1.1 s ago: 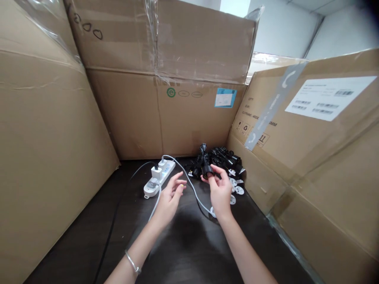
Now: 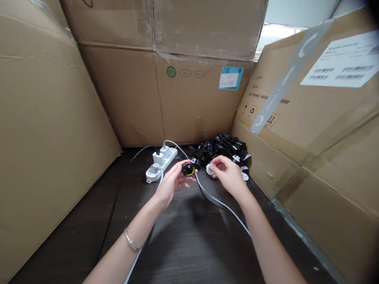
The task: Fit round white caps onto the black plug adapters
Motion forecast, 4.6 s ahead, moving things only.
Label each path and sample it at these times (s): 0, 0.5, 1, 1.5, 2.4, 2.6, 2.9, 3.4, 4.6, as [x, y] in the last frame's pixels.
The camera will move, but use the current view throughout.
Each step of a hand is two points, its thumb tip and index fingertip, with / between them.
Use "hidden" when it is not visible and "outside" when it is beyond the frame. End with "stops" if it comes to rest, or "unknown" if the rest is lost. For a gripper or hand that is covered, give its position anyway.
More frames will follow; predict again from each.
black miniature lamp post with white cap: [189, 169] [189, 171] [191, 175] [194, 174] [194, 177] [195, 179] stops
left hand: [183, 164]/[190, 162] [187, 166]/[192, 164] [192, 170]/[196, 167] [199, 178]/[198, 168] [199, 181]/[199, 173] [200, 183]/[200, 174] [199, 179]/[203, 174] [195, 174]/[198, 169] [200, 180]/[201, 172]
right hand: [211, 170]/[212, 171] [204, 170]/[204, 168] [200, 173]/[202, 173] [197, 174]/[198, 172] [195, 178]/[192, 168] [196, 178]/[192, 171] [197, 179]/[194, 173] [199, 184]/[195, 168] [197, 178]/[194, 173]

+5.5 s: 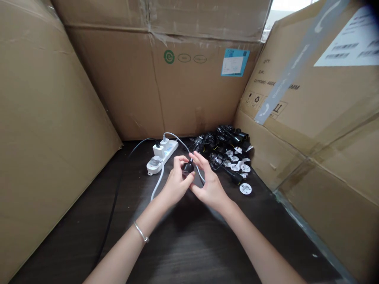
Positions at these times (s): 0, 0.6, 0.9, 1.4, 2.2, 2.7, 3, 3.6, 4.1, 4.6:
black miniature lamp post with white cap: [188, 167] [122, 144] [120, 154] [121, 162] stops
black miniature lamp post with white cap: [234, 177] [234, 177] [231, 171] [241, 150] [186, 164] [182, 166] [188, 173] [188, 178] [189, 180] [188, 181]
left hand: [194, 172]/[190, 163] [125, 161]/[122, 151] [130, 163]/[127, 156] [116, 149]/[122, 144] [182, 170]/[188, 155] [190, 170]/[187, 161] [189, 166]/[191, 175] [191, 167]/[190, 184] [190, 167]/[194, 181] [191, 168]/[188, 183]
right hand: [193, 181]/[196, 153] [251, 152]/[257, 143] [231, 179]/[234, 173] [229, 153]/[235, 146] [203, 176]/[205, 158] [207, 164]/[205, 163] [203, 166]/[201, 169] [196, 172]/[201, 179] [203, 170]/[207, 176] [200, 172]/[204, 179]

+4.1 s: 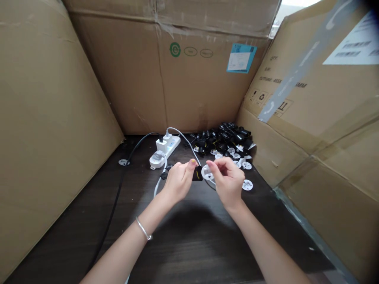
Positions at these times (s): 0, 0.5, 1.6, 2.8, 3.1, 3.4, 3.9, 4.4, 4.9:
black miniature lamp post with white cap: [196, 173] [195, 174] [198, 169] [196, 167] [197, 168] [197, 166] [198, 166] [197, 167] [201, 166]
left hand: [195, 161]/[198, 175] [196, 162]/[192, 177] [200, 167]/[200, 164] [194, 158]/[196, 153] [196, 160]/[199, 156] [201, 169]/[203, 154] [202, 173]/[202, 154] [204, 172]/[196, 148] [202, 165]/[199, 149]
right hand: [208, 164]/[211, 170] [205, 166]/[209, 173] [206, 159]/[203, 160] [202, 164]/[196, 162] [200, 164]/[195, 163] [200, 162]/[195, 159] [202, 161]/[195, 160] [201, 164]/[196, 160] [203, 162]/[198, 162]

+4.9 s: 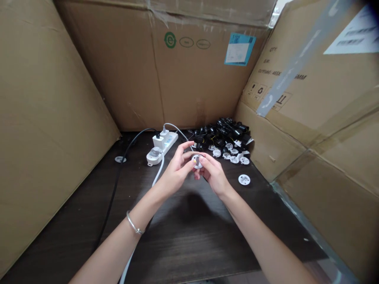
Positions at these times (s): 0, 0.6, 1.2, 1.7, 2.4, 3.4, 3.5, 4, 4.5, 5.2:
black miniature lamp post with white cap: [197, 161] [193, 160] [193, 161] [193, 163] [196, 156] [80, 107] [98, 127] [108, 142] [110, 154] [110, 154]
black miniature lamp post with white cap: hidden hidden hidden hidden hidden hidden hidden hidden [238, 129] [198, 147]
left hand: [198, 160]/[195, 144] [194, 158]/[191, 142] [196, 165]/[192, 141] [195, 159]/[193, 148] [197, 168]/[197, 139] [108, 124]/[94, 126] [111, 132]/[101, 140] [120, 148]/[103, 152] [112, 140]/[102, 134] [178, 148]/[178, 137]
right hand: [199, 157]/[194, 158] [194, 162]/[191, 156] [192, 165]/[191, 155] [196, 159]/[190, 156] [199, 157]/[202, 149] [233, 145]/[237, 136] [236, 150]/[234, 150] [233, 153]/[227, 145] [236, 134]/[241, 129] [202, 148]/[195, 149]

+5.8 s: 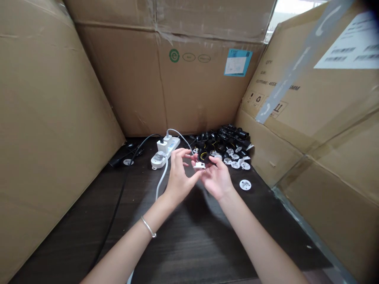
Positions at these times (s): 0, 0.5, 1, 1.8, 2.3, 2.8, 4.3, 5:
black miniature lamp post with white cap: [203, 158] [200, 157] [196, 161] [198, 159] [195, 158] [195, 164] stops
left hand: [201, 171]/[191, 152] [195, 164]/[192, 153] [200, 166]/[199, 155] [199, 165]/[187, 142] [200, 163]/[197, 154] [200, 169]/[194, 154] [197, 165]/[190, 155] [195, 161]/[193, 154]
right hand: [208, 158]/[201, 154] [205, 161]/[204, 157] [204, 164]/[207, 163] [205, 161]/[197, 159] [203, 155]/[192, 178] [198, 161]/[195, 156] [197, 164]/[192, 154] [200, 161]/[193, 154]

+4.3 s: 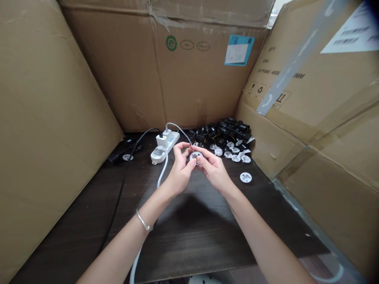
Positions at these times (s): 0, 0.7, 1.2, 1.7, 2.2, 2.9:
left hand: [197, 159]/[190, 148] [195, 154]/[193, 148] [197, 155]/[196, 146] [196, 155]/[194, 144] [197, 155]/[195, 150] [199, 163]/[198, 145]

